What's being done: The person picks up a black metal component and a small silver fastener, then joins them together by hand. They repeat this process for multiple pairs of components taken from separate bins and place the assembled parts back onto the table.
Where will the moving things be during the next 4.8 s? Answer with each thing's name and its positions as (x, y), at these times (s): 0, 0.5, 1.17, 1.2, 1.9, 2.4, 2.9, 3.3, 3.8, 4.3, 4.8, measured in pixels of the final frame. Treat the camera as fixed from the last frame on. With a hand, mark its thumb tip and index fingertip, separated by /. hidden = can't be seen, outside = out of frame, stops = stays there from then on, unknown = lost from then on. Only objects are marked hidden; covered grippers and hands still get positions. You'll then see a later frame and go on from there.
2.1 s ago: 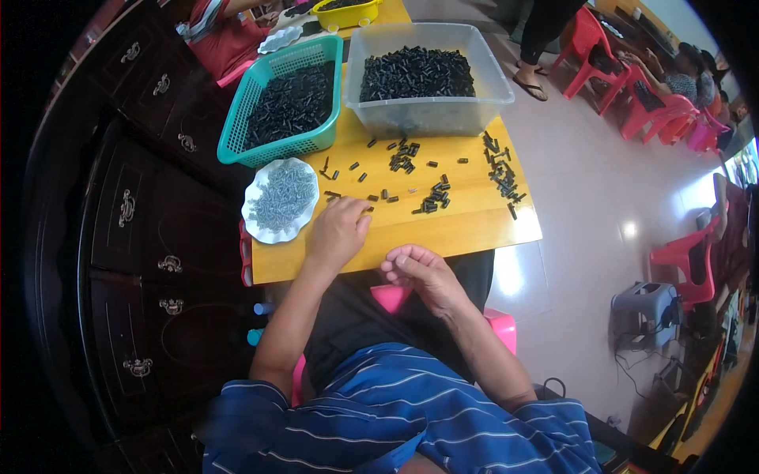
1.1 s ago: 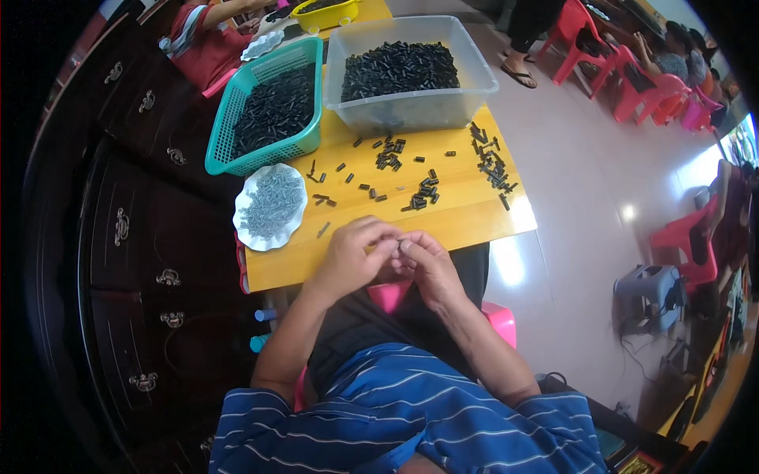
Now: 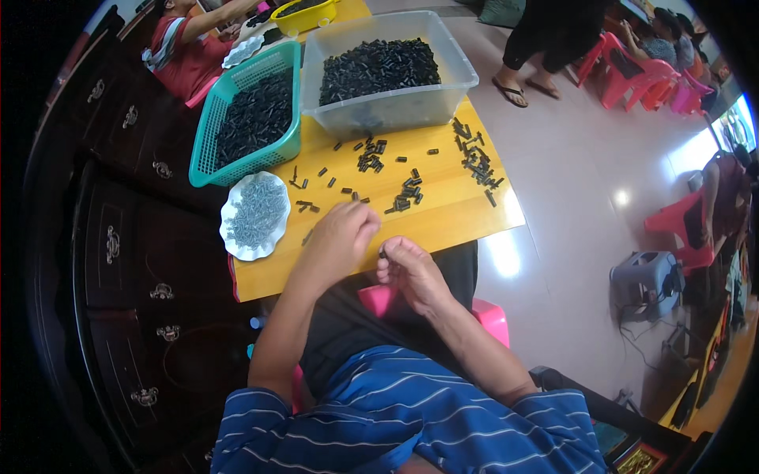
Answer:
small black metal component: (382, 252) (370, 259) (355, 267) (355, 266) hidden hidden hidden (357, 259) (376, 257) (380, 257) hidden
left hand: (372, 223)/(369, 222) (361, 265)/(362, 260) (348, 257)/(347, 256) (348, 257)/(347, 256) (345, 254)/(345, 258) (340, 263)/(336, 270) (337, 266)/(333, 268) (344, 257)/(342, 259) (368, 256)/(366, 254) (373, 260)/(370, 256) (380, 264)/(375, 261)
right hand: (389, 242)/(384, 249) (369, 258)/(364, 264) (361, 257)/(358, 262) (361, 257)/(357, 261) (364, 260)/(366, 263) (361, 269)/(363, 269) (353, 269)/(355, 275) (362, 250)/(359, 258) (384, 247)/(377, 254) (386, 244)/(382, 250) (385, 242)/(379, 247)

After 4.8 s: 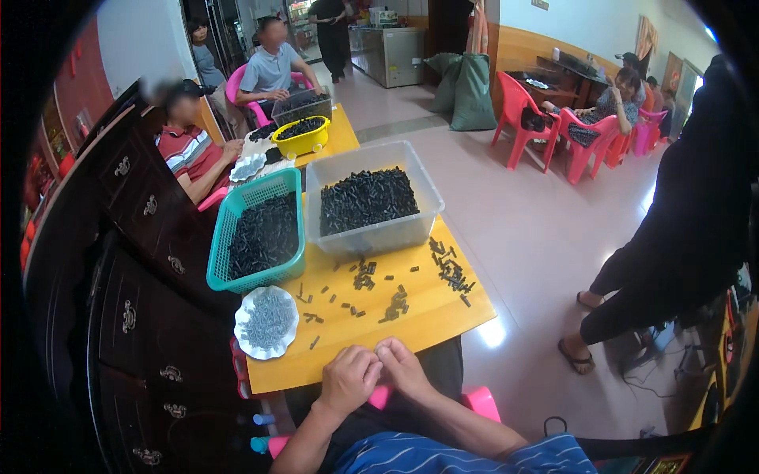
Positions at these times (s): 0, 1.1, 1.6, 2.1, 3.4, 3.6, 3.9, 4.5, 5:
left hand: (378, 362)/(374, 359) (387, 366)/(384, 363) (388, 361)/(387, 361) (389, 365)/(384, 360) (364, 351)/(361, 348) (362, 351)/(361, 351) (360, 353)/(360, 354) (344, 336)/(340, 328) (328, 304)/(328, 297)
right hand: (381, 345)/(376, 349) (392, 342)/(387, 346) (392, 337)/(387, 344) (388, 340)/(381, 346) (371, 348)/(366, 357) (372, 348)/(367, 358) (373, 350)/(367, 362) (388, 339)/(384, 347) (389, 338)/(387, 347)

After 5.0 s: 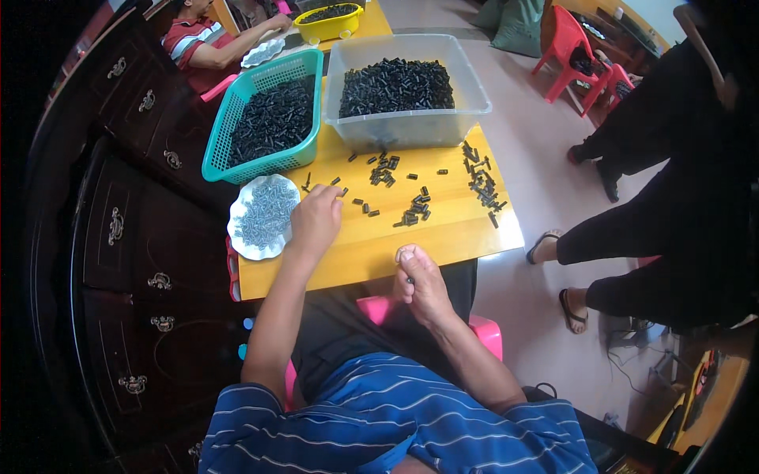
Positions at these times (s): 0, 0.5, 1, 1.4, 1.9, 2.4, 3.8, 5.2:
left hand: (338, 199)/(338, 191) (365, 181)/(366, 173) (374, 181)/(374, 178) (372, 178)/(372, 178) (363, 207)/(362, 204) (392, 270)/(393, 263) (396, 275)/(394, 275) (395, 274)/(393, 274)

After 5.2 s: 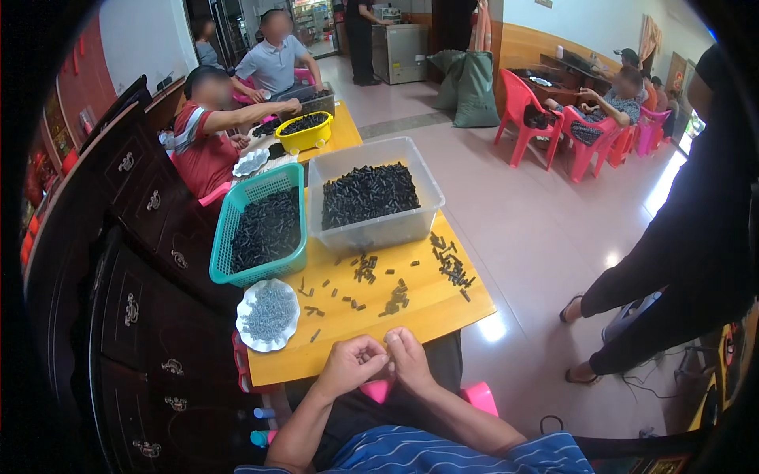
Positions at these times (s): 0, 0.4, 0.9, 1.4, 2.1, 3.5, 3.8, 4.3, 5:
small black metal component: hidden hidden hidden hidden hidden (381, 329) (384, 333) (373, 350) (368, 357)
left hand: (384, 355)/(383, 355) (385, 358)/(381, 357) (379, 344)/(382, 341) (386, 353)/(389, 350) (391, 360)/(393, 355) (377, 328)/(374, 326) (376, 331)/(375, 328) (364, 347)/(364, 344) (359, 356)/(361, 350)
right hand: (391, 331)/(387, 340) (392, 335)/(389, 340) (394, 326)/(388, 337) (392, 331)/(387, 339) (393, 333)/(387, 340) (377, 349)/(359, 346) (376, 353)/(365, 361) (380, 347)/(369, 348) (375, 353)/(365, 359)

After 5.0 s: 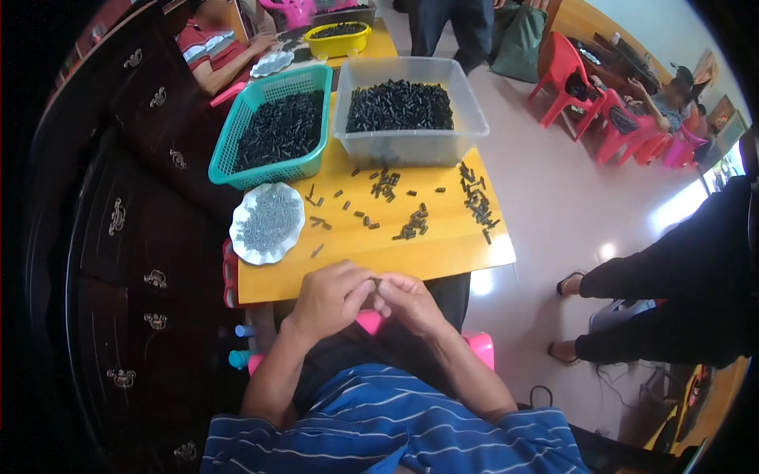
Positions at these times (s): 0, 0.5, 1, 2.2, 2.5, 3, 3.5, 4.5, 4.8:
small black metal component: (376, 282) (380, 273) (380, 268) (346, 271) (352, 272) (358, 274) (364, 276) stops
left hand: (368, 280)/(371, 273) (372, 270)/(373, 268) (370, 270)/(373, 252) (351, 276)/(360, 254) (351, 272)/(363, 253) (359, 274)/(372, 255) (368, 277)/(377, 265) stops
right hand: (383, 279)/(371, 284) (384, 273)/(373, 278) (391, 269)/(378, 275) (358, 275)/(350, 285) (360, 272)/(351, 279) (369, 273)/(366, 282) stops

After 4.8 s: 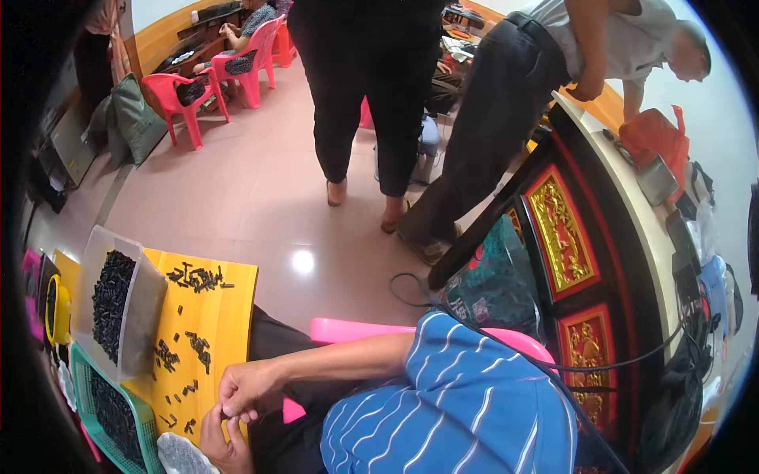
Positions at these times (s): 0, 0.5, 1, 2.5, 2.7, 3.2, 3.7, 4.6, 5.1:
small black metal component: (225, 416) (228, 416) (231, 417) (244, 420) hidden hidden hidden hidden hidden
left hand: (230, 416)/(220, 404) (232, 417)/(222, 408) (237, 418)/(223, 408) (240, 422)/(238, 417) (239, 426)/(238, 423) (193, 431)/(191, 429) (162, 433)/(155, 425) (203, 384)/(200, 384) (229, 410)/(226, 408)
right hand: (227, 411)/(237, 416) (233, 411)/(240, 417) (233, 413)/(242, 418) (248, 420)/(258, 426) (246, 419)/(255, 427) (253, 410)/(260, 419) (245, 400)/(246, 405) (241, 399)/(242, 402) (243, 403)/(247, 407)

